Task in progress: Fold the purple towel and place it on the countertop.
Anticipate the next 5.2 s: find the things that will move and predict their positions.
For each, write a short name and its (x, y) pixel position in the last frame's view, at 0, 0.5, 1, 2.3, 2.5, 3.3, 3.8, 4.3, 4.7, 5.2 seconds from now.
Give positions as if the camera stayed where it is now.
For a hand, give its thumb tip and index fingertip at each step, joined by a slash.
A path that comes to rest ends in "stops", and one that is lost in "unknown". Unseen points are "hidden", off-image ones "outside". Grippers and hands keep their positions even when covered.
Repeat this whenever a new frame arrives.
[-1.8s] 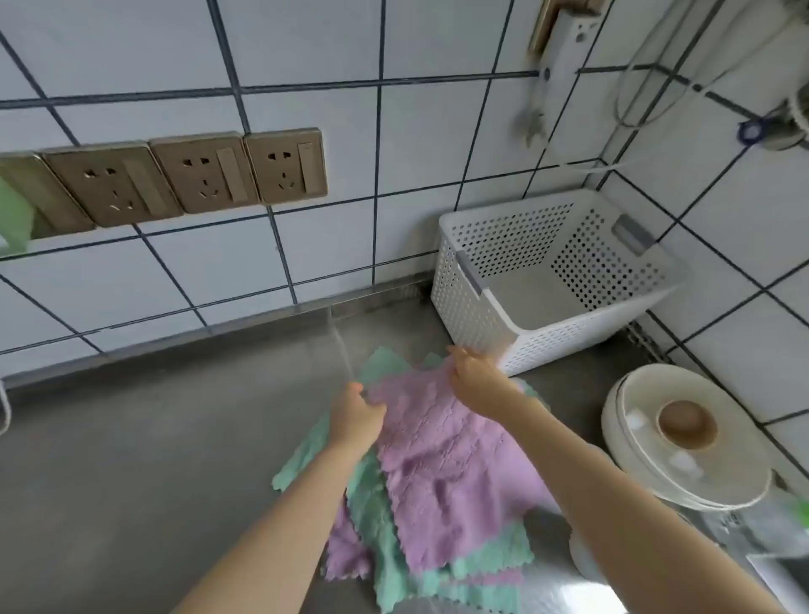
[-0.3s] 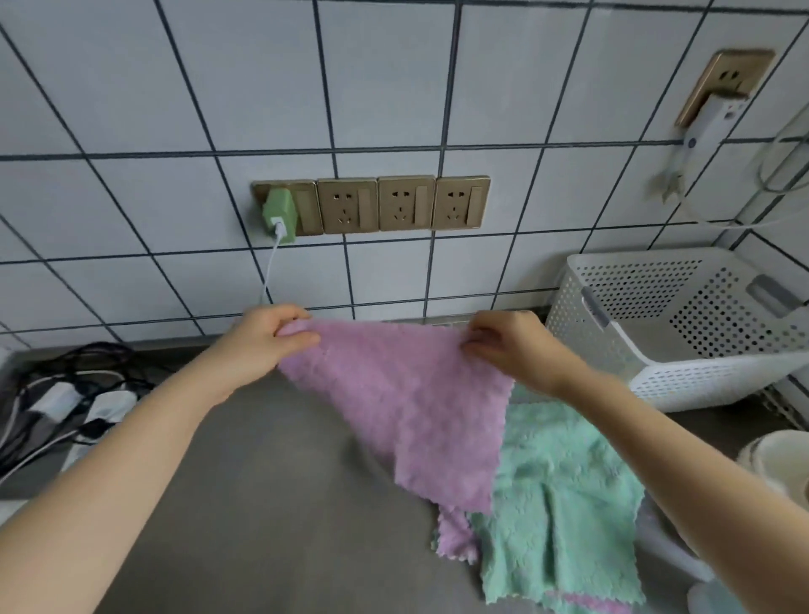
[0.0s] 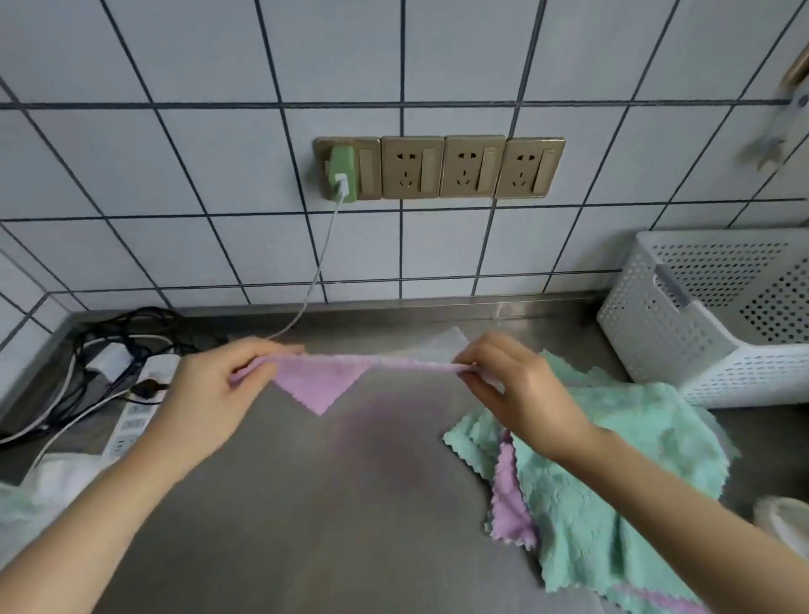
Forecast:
purple towel with grey back: (341, 373) (356, 468) outside (357, 526) (349, 521) (338, 595) outside (349, 572) (341, 584) (348, 533)
left hand: (283, 362)/(301, 357) (287, 538)/(309, 505) outside (256, 442)/(270, 425) (258, 452)/(264, 423) outside outside (268, 516)/(265, 525) (261, 521)/(259, 518) (259, 492)/(258, 493)
right hand: (465, 369)/(463, 366) (425, 510)/(425, 504) outside (433, 422)/(429, 418) (434, 427)/(426, 403) outside outside (425, 507)/(424, 524) (399, 576)/(424, 569) (438, 495)/(443, 499)

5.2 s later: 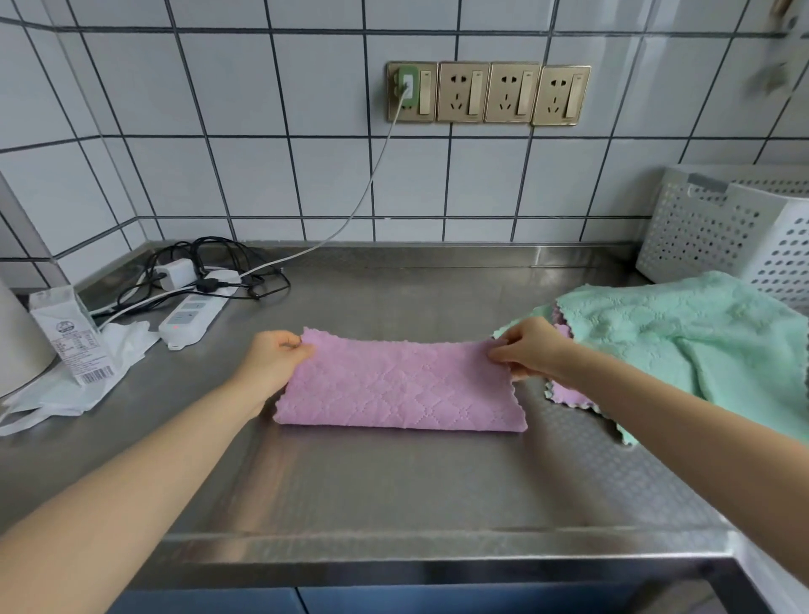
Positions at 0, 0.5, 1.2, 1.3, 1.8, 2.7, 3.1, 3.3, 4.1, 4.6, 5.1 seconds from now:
purple towel with grey back: (401, 384) (401, 382) (402, 387) (402, 387) (422, 414) (425, 424) (409, 406) (412, 401) (407, 405) (415, 405) (311, 309)
left hand: (312, 348)/(309, 354) (312, 348)/(309, 351) (381, 474)/(386, 407) (376, 462)/(366, 404) (407, 453)/(447, 411) (367, 447)/(363, 460) (372, 406)/(352, 417) (371, 399)/(355, 414) (397, 426)/(386, 388) (377, 395)/(353, 353) (268, 303)/(265, 285)
right hand: (494, 359)/(500, 359) (495, 346)/(505, 362) (507, 439)/(482, 422) (518, 439)/(496, 422) (466, 478)/(459, 490) (472, 428)/(494, 442) (447, 378)/(471, 406) (462, 383)/(473, 404) (412, 414)/(409, 388) (439, 425)/(451, 378) (353, 309)/(378, 263)

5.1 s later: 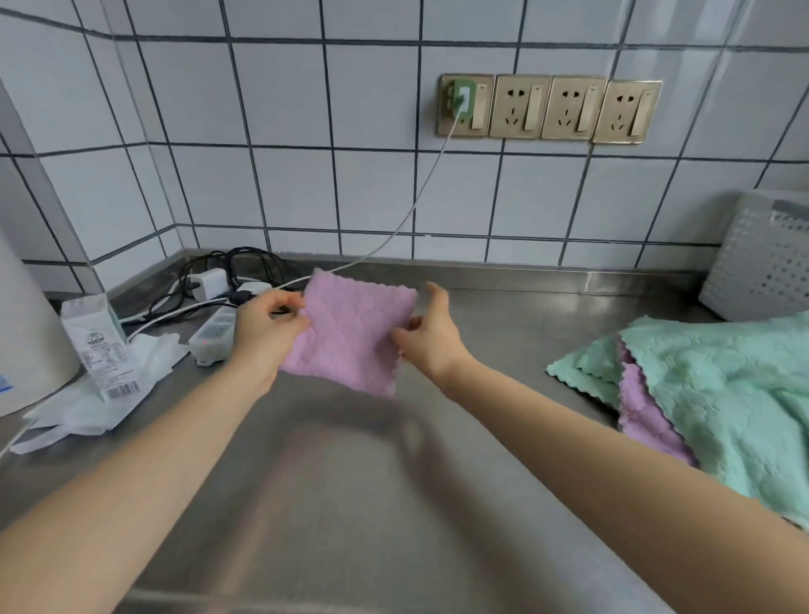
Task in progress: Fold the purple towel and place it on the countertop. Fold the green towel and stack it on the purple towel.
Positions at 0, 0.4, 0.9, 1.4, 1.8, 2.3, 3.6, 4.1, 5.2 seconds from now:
purple towel with grey back: (351, 332) (325, 344) (315, 344) stops
green towel with pink back: (733, 399) (733, 399) (733, 399) (748, 399) (777, 364) (808, 299) (490, 512) (511, 515) (534, 566)
left hand: (306, 323)/(305, 303) (279, 348)/(286, 337) (493, 403)/(506, 372) (698, 456)/(709, 429) (751, 405)/(756, 410) (779, 299)/(774, 306) (373, 397)/(353, 384) (489, 547)/(488, 462) outside
right hand: (397, 334)/(425, 285) (365, 352)/(357, 345) (616, 428)/(584, 419) (733, 483)/(739, 475) outside outside (617, 396)/(623, 412) (584, 495)/(558, 472) outside

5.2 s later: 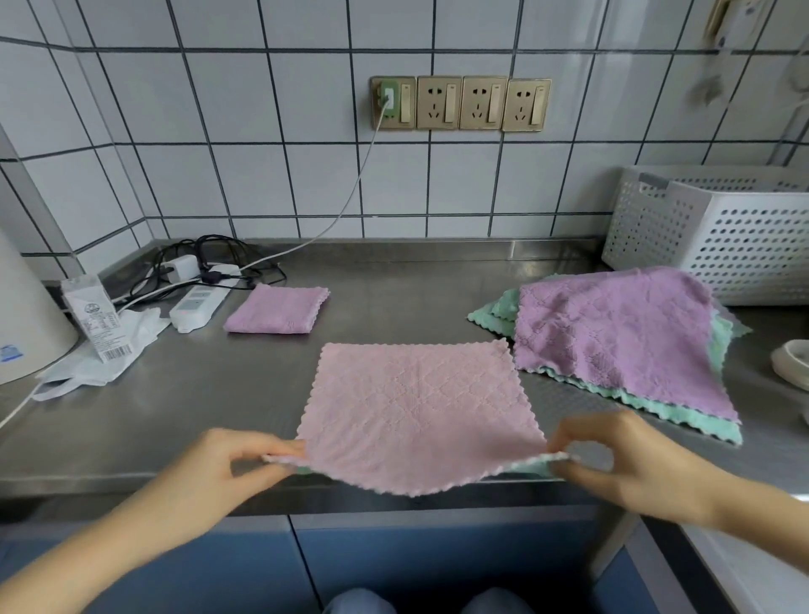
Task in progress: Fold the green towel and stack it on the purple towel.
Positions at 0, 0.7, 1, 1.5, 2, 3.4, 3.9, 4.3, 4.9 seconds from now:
green towel with pink back: (417, 415) (417, 382) (416, 381) (418, 379) (418, 379) (398, 455) (400, 397) stops
left hand: (294, 473)/(314, 461) (330, 349)/(328, 356) (330, 344)/(325, 355) (435, 439)/(434, 392) (355, 446)/(344, 402) (327, 457)/(355, 445) (362, 394)/(347, 404) (374, 392)/(352, 391) (369, 407)/(348, 358)
right hand: (550, 465)/(552, 469) (500, 352)/(508, 362) (503, 351)/(511, 364) (454, 427)/(435, 409) (530, 418)/(531, 421) (457, 463)/(440, 456) (443, 380)/(456, 394) (438, 373)/(459, 377) (439, 395)/(444, 359)

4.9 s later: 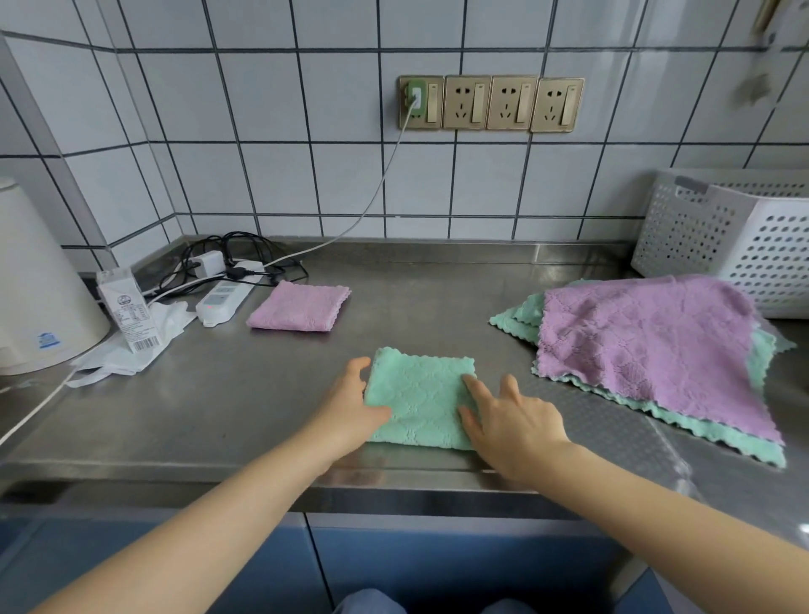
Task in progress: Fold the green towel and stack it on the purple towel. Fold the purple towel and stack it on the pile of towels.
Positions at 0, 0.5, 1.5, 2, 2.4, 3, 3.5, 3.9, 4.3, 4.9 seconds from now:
green towel with pink back: (421, 399) (392, 347) (299, 297) stops
purple towel with grey back: (648, 346) (648, 346) (648, 346) (648, 346) (648, 346) (634, 325) (638, 313) (589, 291) (466, 374) (439, 403)
left hand: (388, 409)/(368, 358) (361, 341)/(377, 320) (270, 303)/(270, 286) (283, 301)/(290, 276) (491, 355)/(502, 338) (612, 392)/(609, 357) (568, 300)/(585, 303) (494, 236)/(515, 234) (391, 230)/(397, 231) (350, 304)/(355, 301)
right hand: (460, 399)/(465, 363) (423, 370)/(435, 385) (333, 305)/(332, 302) (402, 323)/(395, 325) (600, 377)/(592, 364) (651, 357)/(660, 362) (675, 350)/(685, 349) (703, 213)/(696, 208) (579, 217)/(593, 242) (529, 296)/(530, 308)

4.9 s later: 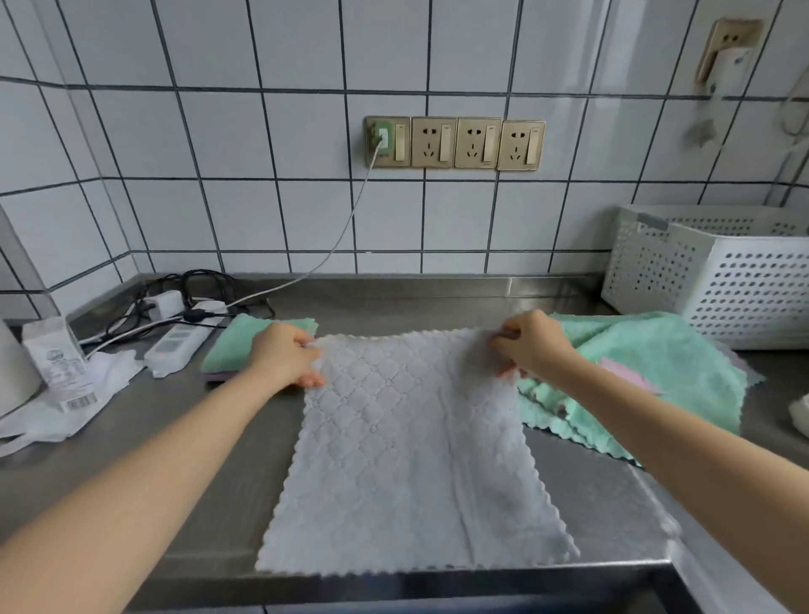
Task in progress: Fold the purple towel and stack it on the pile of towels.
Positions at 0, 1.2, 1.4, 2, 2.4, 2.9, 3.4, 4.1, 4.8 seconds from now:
purple towel with grey back: (415, 449) (411, 443) (410, 443) (414, 449) (409, 439) (404, 434) (402, 441) (402, 441) (415, 469)
left hand: (315, 351)/(320, 347) (284, 505)/(336, 477) (349, 535)/(352, 466) (285, 520)/(308, 520) (295, 417)/(292, 429) (299, 404)/(294, 411) (311, 416)/(311, 384) (349, 535)/(318, 451) (405, 506)/(448, 474)
right hand: (502, 338)/(503, 351) (533, 523)/(520, 518) (520, 494)/(520, 495) (547, 512)/(561, 532) (506, 386)/(522, 407) (483, 383)/(493, 391) (481, 387)/(479, 366) (520, 478)/(510, 467) (501, 439)/(482, 446)

